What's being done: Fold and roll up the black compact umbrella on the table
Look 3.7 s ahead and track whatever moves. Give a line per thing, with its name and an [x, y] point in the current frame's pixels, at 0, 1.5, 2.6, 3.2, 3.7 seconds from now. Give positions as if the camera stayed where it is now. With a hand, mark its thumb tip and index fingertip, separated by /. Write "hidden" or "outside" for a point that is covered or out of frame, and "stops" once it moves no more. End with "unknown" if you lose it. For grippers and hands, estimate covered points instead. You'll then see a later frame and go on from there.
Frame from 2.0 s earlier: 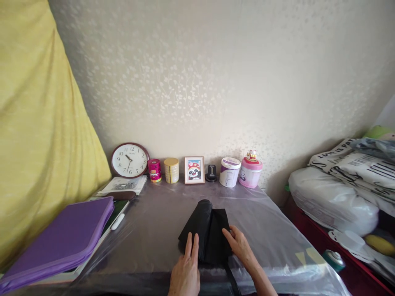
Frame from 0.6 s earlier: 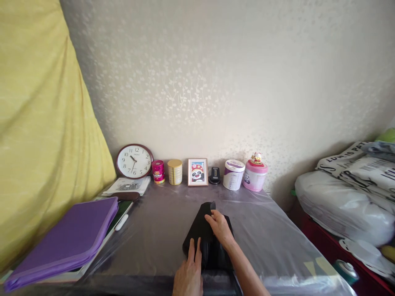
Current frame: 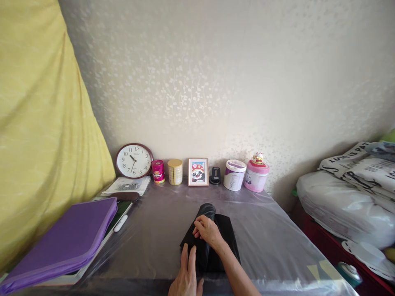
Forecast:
left hand: [193, 280]/[194, 247] [185, 277]/[199, 241] [185, 282]/[197, 248] [191, 280]/[203, 243] [188, 276]/[197, 243]
right hand: [197, 223]/[194, 224] [232, 214]/[230, 217] [197, 215]/[198, 212] [195, 222]/[193, 216] [195, 229]/[188, 229]

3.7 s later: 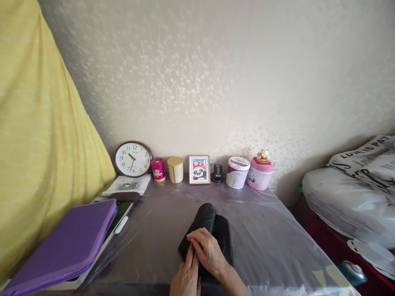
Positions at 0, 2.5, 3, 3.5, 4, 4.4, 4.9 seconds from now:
black compact umbrella: [204, 238] [208, 241] [212, 243] [210, 242] [208, 241] stops
left hand: [188, 282]/[197, 248] [196, 271]/[190, 237] [192, 275]/[194, 240] [192, 278]/[194, 241] [192, 279]/[192, 251] [190, 274]/[187, 252] [188, 282]/[200, 248]
right hand: [194, 237]/[187, 237] [216, 279]/[211, 250] [235, 231]/[234, 240] [221, 222]/[220, 223] [196, 221]/[201, 212] [194, 226]/[195, 216] [192, 234]/[189, 237]

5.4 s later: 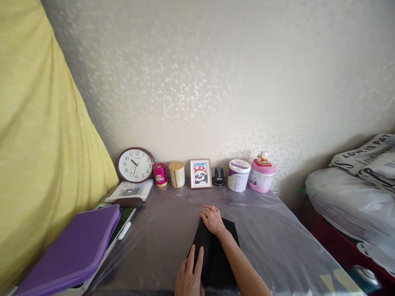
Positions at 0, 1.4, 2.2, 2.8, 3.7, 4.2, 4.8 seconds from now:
left hand: [187, 291]/[200, 249] [189, 289]/[198, 251] [198, 280]/[203, 260] [199, 276]/[200, 250] [196, 273]/[199, 247] [197, 276]/[199, 247] [187, 285]/[197, 249]
right hand: [202, 214]/[199, 217] [207, 225]/[207, 222] [193, 230]/[190, 234] [190, 236]/[188, 240] [219, 207]/[217, 206] [233, 236]/[230, 236] [204, 225]/[205, 220]

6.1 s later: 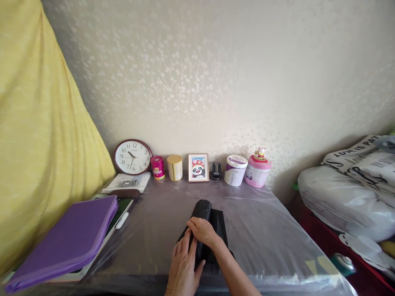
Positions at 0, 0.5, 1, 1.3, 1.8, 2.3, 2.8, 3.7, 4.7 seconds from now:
left hand: [195, 260]/[196, 237] [191, 261]/[195, 235] [191, 259]/[195, 234] [192, 258]/[196, 234] [186, 269]/[195, 236] [185, 267]/[190, 240] [185, 264]/[182, 240] [182, 266]/[191, 235] [183, 262]/[192, 234]
right hand: [189, 222]/[190, 230] [192, 220]/[188, 222] [218, 201]/[216, 200] [227, 221]/[224, 225] [215, 223]/[214, 222] [197, 216]/[199, 210] [190, 218]/[189, 217] [189, 224]/[185, 223] [218, 217]/[213, 215]

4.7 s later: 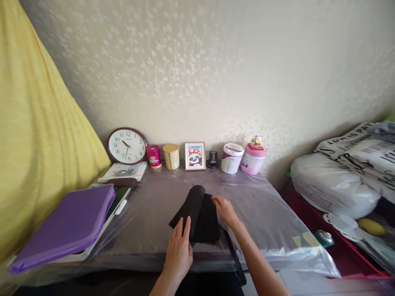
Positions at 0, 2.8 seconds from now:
right hand: [214, 201]/[209, 200] [208, 196]/[212, 189]

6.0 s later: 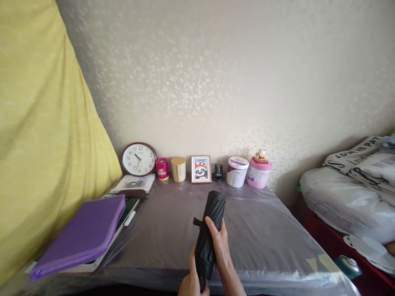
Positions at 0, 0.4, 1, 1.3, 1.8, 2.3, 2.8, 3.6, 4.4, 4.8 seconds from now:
black compact umbrella: [209, 234] [209, 234] [207, 233] [207, 231] [204, 232] [203, 231] [202, 233] [200, 233] [199, 234] [203, 235]
right hand: [208, 218]/[211, 216] [211, 216]/[210, 216] [211, 217]/[208, 217] [207, 216]/[216, 210] [208, 224]/[205, 223] [204, 228]/[203, 232] [202, 219]/[202, 220] [203, 229]/[193, 223] [218, 234]/[215, 236] [229, 238]/[223, 238]

